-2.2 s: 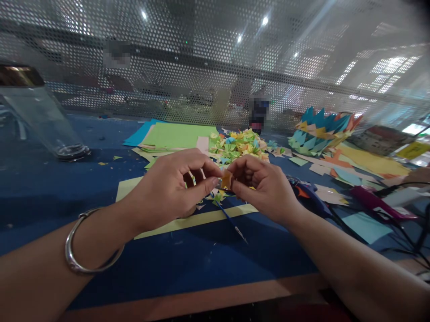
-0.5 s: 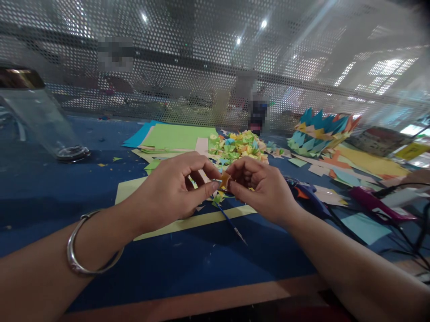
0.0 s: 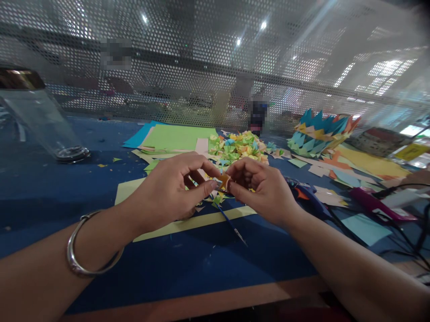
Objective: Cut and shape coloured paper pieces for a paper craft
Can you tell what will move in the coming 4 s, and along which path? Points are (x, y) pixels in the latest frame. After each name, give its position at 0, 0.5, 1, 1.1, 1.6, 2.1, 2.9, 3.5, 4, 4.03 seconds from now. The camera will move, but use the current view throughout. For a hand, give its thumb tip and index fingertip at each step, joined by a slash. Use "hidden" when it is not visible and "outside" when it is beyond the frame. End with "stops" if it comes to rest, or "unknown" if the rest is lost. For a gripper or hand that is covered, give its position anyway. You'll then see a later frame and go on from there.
small peach paper flower: (225, 182) (224, 183) (221, 184) (220, 184) (219, 185) (219, 183) (219, 181) (219, 185) (210, 171) (209, 171)
blue hot glue gun: (309, 195) (309, 195) (309, 195) (309, 195) (309, 195) (309, 195) (309, 195) (309, 195) (309, 195) (295, 186)
left hand: (217, 183)/(220, 178) (218, 188)/(218, 183) (214, 184)/(218, 187) (213, 184)/(217, 188) (212, 189)/(216, 190) (213, 187)/(216, 188) (213, 183)/(211, 186) (212, 187)/(209, 191) (207, 175)/(205, 173) (206, 173)/(204, 172)
right hand: (227, 186)/(227, 179) (225, 188)/(226, 180) (224, 188)/(225, 182) (224, 188)/(224, 183) (223, 190)/(221, 186) (223, 187)/(220, 183) (224, 183)/(220, 181) (221, 185)/(217, 187) (276, 186)/(276, 184) (284, 189)/(285, 186)

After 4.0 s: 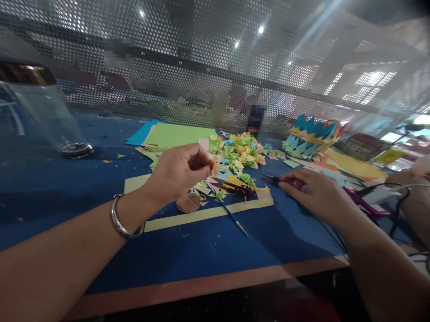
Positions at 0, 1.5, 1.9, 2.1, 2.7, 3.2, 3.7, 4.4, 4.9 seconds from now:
small peach paper flower: (215, 167) (224, 174) (226, 178) (226, 179) (227, 180) (219, 161) (216, 156) (212, 158) (212, 159)
blue hot glue gun: (290, 182) (301, 183) (290, 194) (290, 196) (288, 195) (293, 182) (287, 175) (284, 184) (284, 184)
left hand: (212, 170)/(210, 168) (221, 178)/(218, 179) (219, 183)/(221, 184) (220, 183)/(221, 185) (222, 184)/(220, 185) (217, 166)/(213, 165) (215, 163)/(214, 162) (210, 162)/(209, 159) (208, 161)/(207, 158)
right hand: (280, 186)/(281, 184) (286, 195)/(287, 210) (270, 206)/(283, 228) (270, 207)/(277, 222) (270, 207)/(283, 226) (278, 193)/(293, 217) (278, 180)/(286, 189) (217, 198)/(214, 197) (208, 197)/(207, 198)

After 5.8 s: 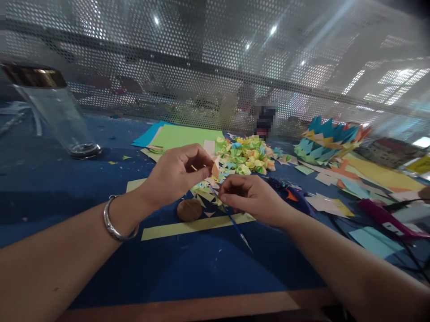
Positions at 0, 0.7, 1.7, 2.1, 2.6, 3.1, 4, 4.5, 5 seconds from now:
small peach paper flower: (215, 171) (221, 178) stops
tiny pale green paper piece: (218, 197) (228, 180) stops
left hand: (214, 172)/(213, 169) (215, 180)/(218, 182) (215, 185)/(218, 187) (215, 183)/(217, 186) stops
right hand: (222, 198)/(223, 201) (229, 181)/(231, 186) (227, 183)/(228, 188) (228, 182)/(228, 187) (229, 181)/(227, 185) (228, 181)/(226, 183) stops

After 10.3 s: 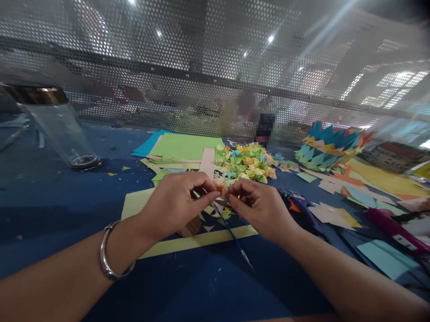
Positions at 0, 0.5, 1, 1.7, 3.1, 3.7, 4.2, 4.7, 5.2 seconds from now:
small peach paper flower: (222, 191) (230, 185) (250, 159) (255, 166) stops
black smartphone: (265, 130) (265, 130) (265, 130) (263, 130) (234, 294) (228, 272) (213, 263) (228, 272) (233, 275)
left hand: (216, 193)/(216, 196) (202, 167)/(199, 172) (183, 170)/(188, 168) (190, 179)/(198, 181) (186, 173)/(189, 172) (194, 185)/(198, 187) (194, 185)/(199, 188) stops
right hand: (229, 197)/(230, 202) (236, 191)/(240, 194) (256, 163)/(259, 167) (265, 140)/(268, 142) outside/(238, 276) outside/(236, 245) outside/(186, 257) (257, 274)/(247, 252) (271, 280)/(253, 262)

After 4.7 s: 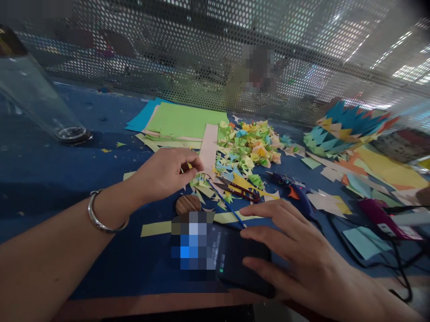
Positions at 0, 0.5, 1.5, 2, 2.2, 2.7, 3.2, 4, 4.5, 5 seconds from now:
left hand: (196, 170)/(201, 172) (197, 170)/(202, 172) (197, 170)/(202, 172) (195, 167)/(204, 159) (193, 162)/(203, 155) (193, 165)/(203, 158) (194, 166)/(204, 159) (193, 165)/(203, 158) stops
right hand: (252, 260)/(244, 241) (263, 262)/(248, 248) (248, 320)/(237, 252) outside/(237, 249) outside/(236, 249) outside/(234, 253) outside/(234, 251) outside/(242, 260) outside/(244, 258) (258, 305)/(254, 243)

